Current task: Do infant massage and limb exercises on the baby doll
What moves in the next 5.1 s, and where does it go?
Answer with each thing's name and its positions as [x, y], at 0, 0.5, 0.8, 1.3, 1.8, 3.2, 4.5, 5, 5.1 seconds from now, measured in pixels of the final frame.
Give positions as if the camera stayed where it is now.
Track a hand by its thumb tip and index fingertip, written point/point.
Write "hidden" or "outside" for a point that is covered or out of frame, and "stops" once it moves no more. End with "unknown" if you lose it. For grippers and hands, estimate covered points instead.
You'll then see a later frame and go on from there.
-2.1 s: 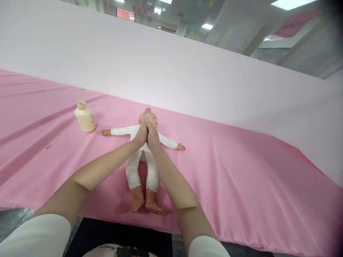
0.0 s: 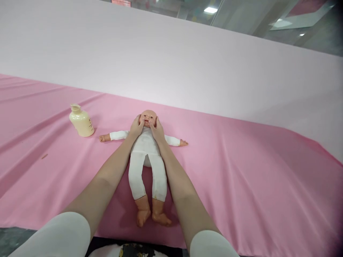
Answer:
left hand: [144, 118]/[143, 114] [146, 119]/[145, 112] [147, 119]/[149, 114] [148, 117]/[152, 116] [147, 117]/[148, 117] [147, 116]/[147, 112] stops

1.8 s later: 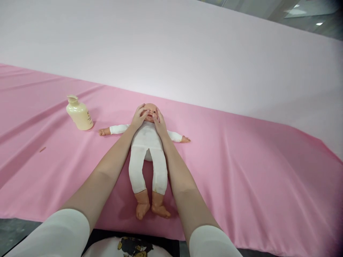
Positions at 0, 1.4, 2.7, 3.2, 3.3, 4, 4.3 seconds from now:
left hand: [148, 111]/[149, 111] [148, 110]/[148, 105] [148, 110]/[149, 108] [148, 110]/[149, 107] [148, 111]/[148, 108] [148, 111]/[145, 105] [148, 111]/[149, 107]

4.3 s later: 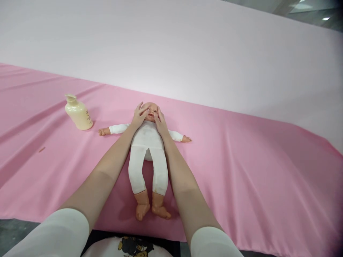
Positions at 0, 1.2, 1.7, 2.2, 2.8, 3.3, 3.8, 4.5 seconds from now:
left hand: [148, 110]/[149, 106] [145, 107]/[148, 104] [147, 108]/[147, 103] [145, 109]/[144, 103] [143, 106]/[145, 104] [153, 114]/[146, 104] [142, 106]/[145, 104] [149, 111]/[146, 104]

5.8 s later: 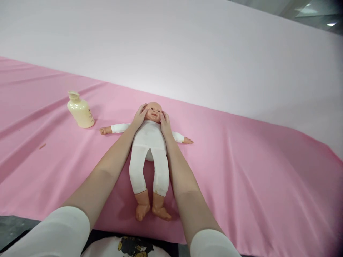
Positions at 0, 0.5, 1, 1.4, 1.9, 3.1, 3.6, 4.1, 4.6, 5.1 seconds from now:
left hand: [148, 109]/[147, 104] [146, 106]/[148, 104] [145, 111]/[146, 106] [146, 116]/[150, 104] [152, 113]/[149, 104] [152, 112]/[149, 103] [155, 121]/[149, 103] [147, 117]/[149, 103] [147, 111]/[149, 103] [146, 110]/[148, 104]
right hand: [160, 114]/[161, 110] [162, 113]/[161, 110] [158, 121]/[160, 111] [158, 121]/[160, 111] [158, 114]/[160, 110] [163, 113]/[161, 110] [154, 118]/[161, 109] [156, 120]/[161, 110] [161, 115]/[161, 111] [157, 121]/[160, 110]

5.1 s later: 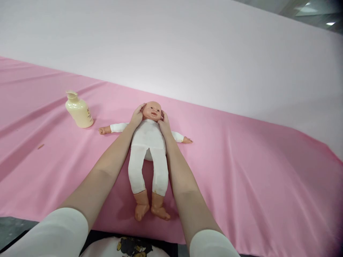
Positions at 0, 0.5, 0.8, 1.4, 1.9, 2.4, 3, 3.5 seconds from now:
right hand: [157, 120]/[160, 110] [160, 112]/[160, 109] [162, 112]/[160, 110] [159, 118]/[160, 110] [160, 112]/[160, 110] [158, 120]/[160, 110] [160, 112]/[160, 109] [160, 117]/[160, 110]

